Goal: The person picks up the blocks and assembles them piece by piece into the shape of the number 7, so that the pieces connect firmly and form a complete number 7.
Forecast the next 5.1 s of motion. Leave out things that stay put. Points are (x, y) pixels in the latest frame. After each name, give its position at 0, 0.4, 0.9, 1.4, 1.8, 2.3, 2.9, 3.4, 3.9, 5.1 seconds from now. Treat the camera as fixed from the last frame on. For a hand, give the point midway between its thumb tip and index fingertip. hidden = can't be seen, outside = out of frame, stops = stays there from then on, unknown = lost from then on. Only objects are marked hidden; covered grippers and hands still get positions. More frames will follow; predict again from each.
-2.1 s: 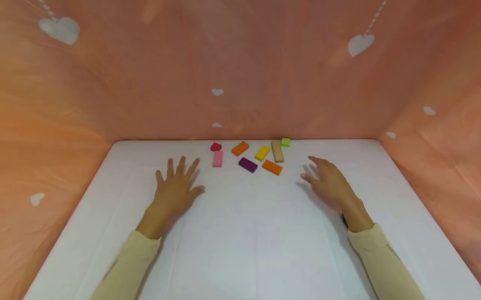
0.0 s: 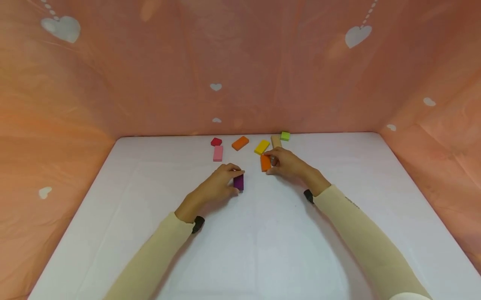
purple rectangular block: (238, 181) (245, 195) (247, 196) (246, 202) (246, 203) (242, 202) (240, 202) (238, 204) (238, 205) (236, 208)
orange rectangular block: (265, 163) (265, 163) (265, 163) (264, 163) (264, 165) (264, 166) (260, 171) (252, 182) (249, 187) (248, 190)
left hand: (240, 182) (246, 196) (247, 200) (245, 205) (243, 206) (242, 206) (242, 208) (240, 208) (240, 209) (238, 201)
right hand: (262, 164) (261, 164) (261, 164) (262, 164) (261, 166) (260, 166) (256, 172) (248, 182) (245, 188) (247, 183)

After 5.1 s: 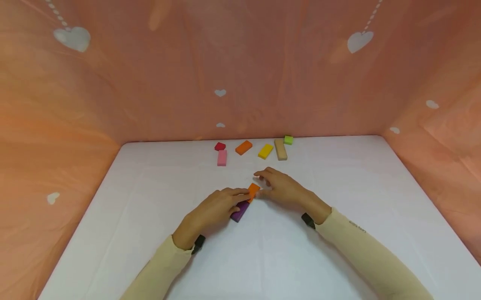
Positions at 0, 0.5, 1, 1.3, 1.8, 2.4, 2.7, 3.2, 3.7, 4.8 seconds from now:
purple rectangular block: (240, 212) (239, 213) (238, 214) (238, 215) (238, 215) (237, 217) (237, 216) (236, 218) (234, 221) (233, 223)
orange rectangular block: (253, 193) (251, 194) (250, 195) (251, 196) (250, 196) (250, 197) (249, 198) (247, 199) (246, 203) (244, 205)
yellow rectangular block: (265, 151) (265, 151) (264, 153) (263, 164) (258, 180) (258, 182) (259, 181) (258, 183) (257, 186) (256, 188)
long natural wood block: (280, 149) (280, 149) (280, 149) (280, 149) (280, 149) (280, 149) (280, 149) (280, 151) (278, 154) (270, 168)
right hand: (252, 186) (263, 156) (259, 153) (257, 165) (253, 183) (254, 184) (260, 178) (277, 153) (273, 157) (265, 169)

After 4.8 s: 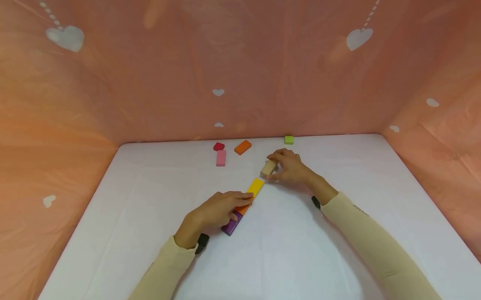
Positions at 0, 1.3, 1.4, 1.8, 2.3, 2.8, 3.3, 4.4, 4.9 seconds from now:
small lime green block: (289, 140) (289, 140) (289, 140) (289, 140) (289, 140) (288, 141) (286, 141) (281, 147) (278, 153)
right hand: (264, 169) (259, 175) (259, 175) (259, 174) (262, 166) (284, 144) (283, 143) (280, 148) (273, 154)

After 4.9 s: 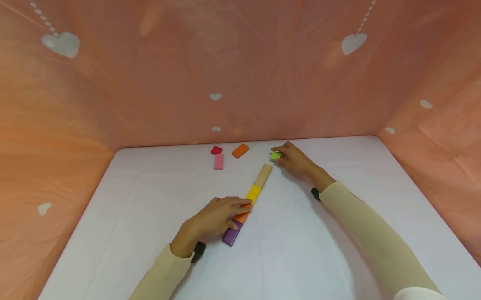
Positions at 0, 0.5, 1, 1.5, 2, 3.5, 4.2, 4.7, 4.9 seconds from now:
orange rectangular block: (240, 151) (240, 151) (240, 151) (240, 151) (240, 151) (243, 155) (253, 161) stops
left hand: (242, 218) (242, 218) (242, 218) (243, 218) (244, 217) (237, 156) (245, 162) stops

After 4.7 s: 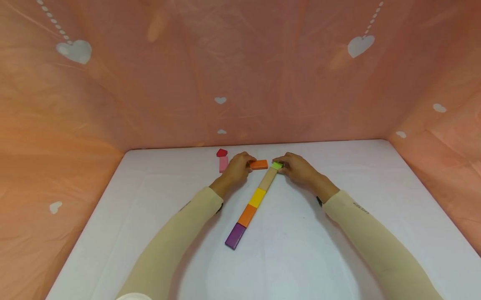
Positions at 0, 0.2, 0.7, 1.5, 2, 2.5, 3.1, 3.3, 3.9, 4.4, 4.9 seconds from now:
left hand: (252, 166) (253, 166) (255, 166) (255, 166) (255, 166) (255, 166) (255, 165) (255, 166) (253, 165) (226, 161) (227, 164)

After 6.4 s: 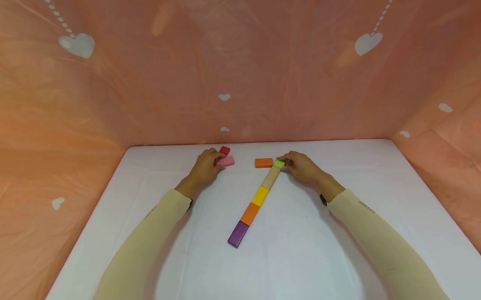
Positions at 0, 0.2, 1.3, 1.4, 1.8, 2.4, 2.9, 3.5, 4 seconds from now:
pink rectangular block: (225, 162) (228, 161) (247, 163) stops
left hand: (223, 162) (225, 161) (243, 164) (243, 164) (244, 165) (240, 163) (225, 152) (224, 155) (227, 158)

